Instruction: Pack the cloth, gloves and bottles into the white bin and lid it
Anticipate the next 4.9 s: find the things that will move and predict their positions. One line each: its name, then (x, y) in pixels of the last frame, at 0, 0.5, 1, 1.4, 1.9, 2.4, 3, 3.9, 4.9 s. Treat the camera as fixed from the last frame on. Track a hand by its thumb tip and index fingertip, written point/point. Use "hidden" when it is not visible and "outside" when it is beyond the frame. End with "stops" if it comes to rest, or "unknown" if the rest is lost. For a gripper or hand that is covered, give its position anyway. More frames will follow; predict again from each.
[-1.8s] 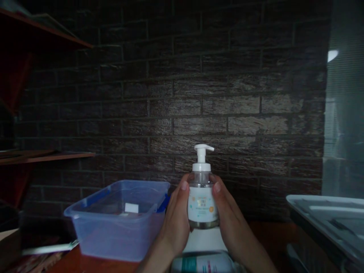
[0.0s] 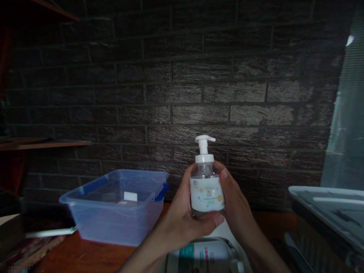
clear pump bottle with white label: (206, 187) (207, 193) (206, 192) (209, 191) (201, 188) (204, 183) (202, 181) (198, 177) (196, 179)
left hand: (223, 212)/(205, 166) (190, 191)/(194, 168) (189, 186)/(192, 165) (219, 212)/(200, 161) (183, 174)/(192, 163) (207, 193)/(195, 163) (201, 192)/(186, 161) (196, 175)/(194, 163) (186, 171)/(196, 166)
right hand: (223, 169)/(206, 163) (204, 227)/(210, 159) (221, 174)/(205, 163) (227, 169)/(209, 164) (190, 223)/(209, 159) (218, 177)/(211, 159) (216, 178)/(210, 159) (203, 185)/(211, 156) (206, 187)/(206, 157)

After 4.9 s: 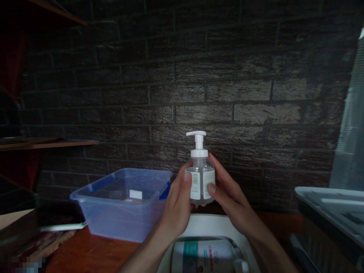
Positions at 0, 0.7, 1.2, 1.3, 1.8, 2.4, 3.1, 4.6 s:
clear pump bottle with white label: (200, 177) (204, 177) (211, 175) (208, 176) (205, 172) (200, 170) (197, 172) (197, 171)
left hand: (190, 170)/(199, 165) (198, 177)/(197, 163) (213, 193)/(193, 161) (217, 196)/(192, 160) (196, 177)/(197, 161) (189, 171)/(193, 160) (193, 172)/(194, 164) (204, 175)/(198, 163)
right hand: (210, 186)/(210, 156) (209, 185)/(211, 156) (231, 168)/(216, 158) (226, 171)/(214, 157) (204, 193)/(208, 157) (209, 188)/(212, 153) (208, 186)/(207, 158) (204, 188)/(208, 158)

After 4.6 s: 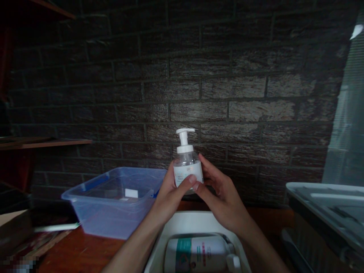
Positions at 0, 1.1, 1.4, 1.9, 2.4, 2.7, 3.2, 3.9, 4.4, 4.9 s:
clear pump bottle with white label: (188, 169) (189, 174) (196, 181) (195, 185) (195, 185) (197, 188) (200, 183) (193, 182) (200, 182) (208, 190)
left hand: (195, 172)/(190, 161) (203, 188)/(191, 161) (196, 191)/(196, 167) (193, 193)/(197, 166) (196, 189)/(198, 164) (206, 199)/(201, 172) (214, 202)/(204, 174) (200, 191)/(190, 164) (212, 209)/(209, 182) (208, 196)/(213, 183)
right hand: (194, 186)/(200, 155) (200, 188)/(195, 161) (193, 197)/(192, 164) (196, 200)/(187, 168) (197, 199)/(187, 168) (193, 200)/(188, 166) (191, 195)/(189, 167) (196, 200)/(187, 166) (191, 192)/(189, 171) (209, 168)/(204, 172)

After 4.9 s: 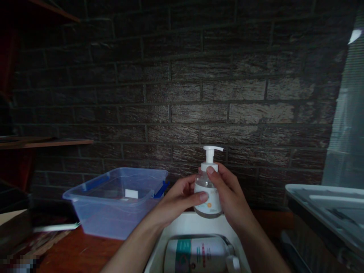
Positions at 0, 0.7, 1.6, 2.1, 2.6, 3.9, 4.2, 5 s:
clear pump bottle with white label: (208, 191) (206, 180) (195, 171) (195, 173) (192, 172) (196, 228) (196, 252) (198, 268)
left hand: (209, 197)/(213, 184) (196, 175)/(212, 185) (184, 165)/(203, 170) (186, 166)/(204, 173) (191, 176)/(197, 179) (185, 252)/(189, 234) (184, 272)/(191, 247) outside/(193, 266)
right hand: (209, 169)/(204, 173) (217, 163)/(207, 165) (208, 169)/(205, 162) (208, 169)/(202, 163) (202, 177)/(201, 161) (210, 248)/(207, 230) outside/(216, 258) outside

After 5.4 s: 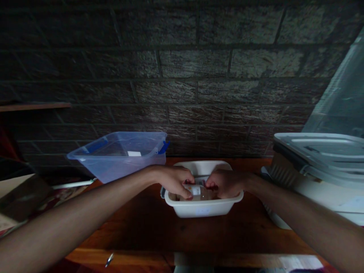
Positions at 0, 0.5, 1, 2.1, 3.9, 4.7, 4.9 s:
white bin lid with gray handle: (324, 151) (324, 151) (324, 151) (324, 151) (268, 92) (203, 166) (202, 172)
left hand: (190, 199)/(193, 193) (190, 198)/(193, 189) (176, 175)/(176, 164) (179, 176)/(178, 163) (198, 89)/(193, 82) (174, 158)/(176, 161) (174, 160)/(175, 167)
right hand: (218, 197)/(217, 197) (219, 198)/(217, 198) (231, 175)/(229, 162) (237, 190)/(238, 170) unknown

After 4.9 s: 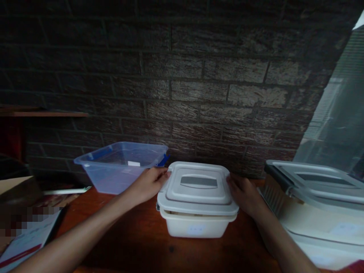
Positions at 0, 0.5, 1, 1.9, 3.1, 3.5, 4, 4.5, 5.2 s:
white bin lid with gray handle: (198, 187) (197, 192) (198, 196) (198, 198) stops
left hand: (173, 173)/(173, 180) (174, 180)/(174, 187) (174, 185)/(174, 192) (172, 186)/(170, 190) (174, 194)/(170, 183) (173, 194)/(168, 183) (170, 194)/(166, 183) (171, 195)/(168, 183) (174, 196)/(171, 181)
right hand: (229, 178)/(226, 185) (228, 184)/(226, 192) (226, 187)/(225, 194) (226, 189)/(226, 183) (229, 196)/(228, 179) (228, 196)/(228, 180) (227, 196)/(229, 181) (227, 194)/(226, 181) (224, 194)/(226, 179)

